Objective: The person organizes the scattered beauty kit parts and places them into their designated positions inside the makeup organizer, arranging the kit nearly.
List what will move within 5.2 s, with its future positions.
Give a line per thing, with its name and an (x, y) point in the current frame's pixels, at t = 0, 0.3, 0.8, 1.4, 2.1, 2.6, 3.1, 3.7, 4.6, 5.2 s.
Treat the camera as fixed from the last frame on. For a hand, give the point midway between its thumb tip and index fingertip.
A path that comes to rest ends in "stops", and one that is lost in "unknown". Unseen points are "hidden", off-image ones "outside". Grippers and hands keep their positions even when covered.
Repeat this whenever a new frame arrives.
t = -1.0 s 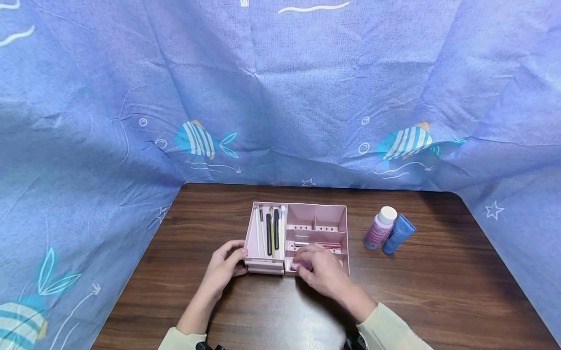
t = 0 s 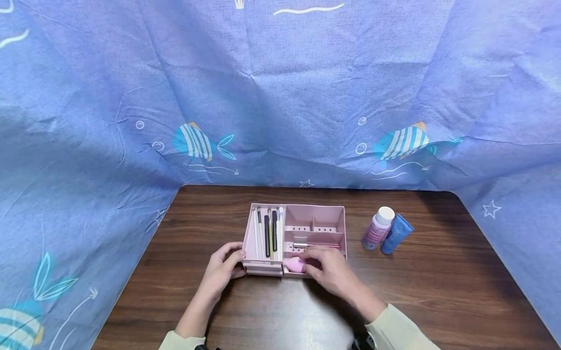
right hand: (302, 265) (310, 264) (321, 263) (338, 264) (362, 264) (384, 265) (398, 260) (403, 248) (403, 241) (404, 241)

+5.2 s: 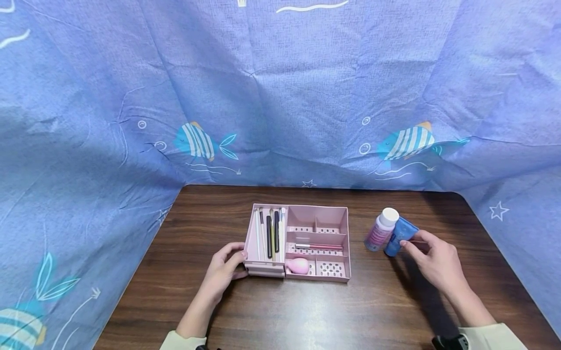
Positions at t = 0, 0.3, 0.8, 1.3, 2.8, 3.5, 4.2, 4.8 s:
blue cosmetic tube: (401, 237) (403, 239) (399, 238) (379, 226) (303, 213) (299, 217) stops
right hand: (408, 243) (411, 245) (406, 243) (384, 229) (307, 212) (303, 217) stops

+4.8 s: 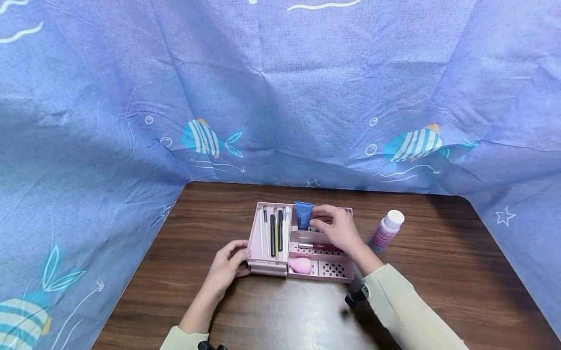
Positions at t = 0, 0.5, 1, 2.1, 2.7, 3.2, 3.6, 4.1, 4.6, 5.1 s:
right hand: (312, 218) (322, 223) (334, 228) (367, 243) (386, 248) (396, 245) (395, 237) (390, 233) (391, 232) (391, 226)

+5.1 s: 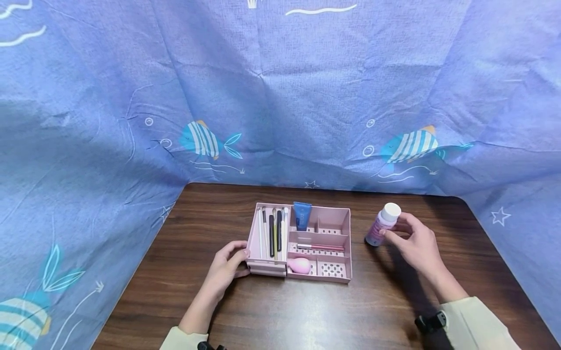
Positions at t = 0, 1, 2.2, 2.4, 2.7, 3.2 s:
pink bottle with white cap: (383, 225) (367, 203) (334, 214) (332, 216) (331, 218) hidden
right hand: (389, 226) (372, 203) (338, 214) stops

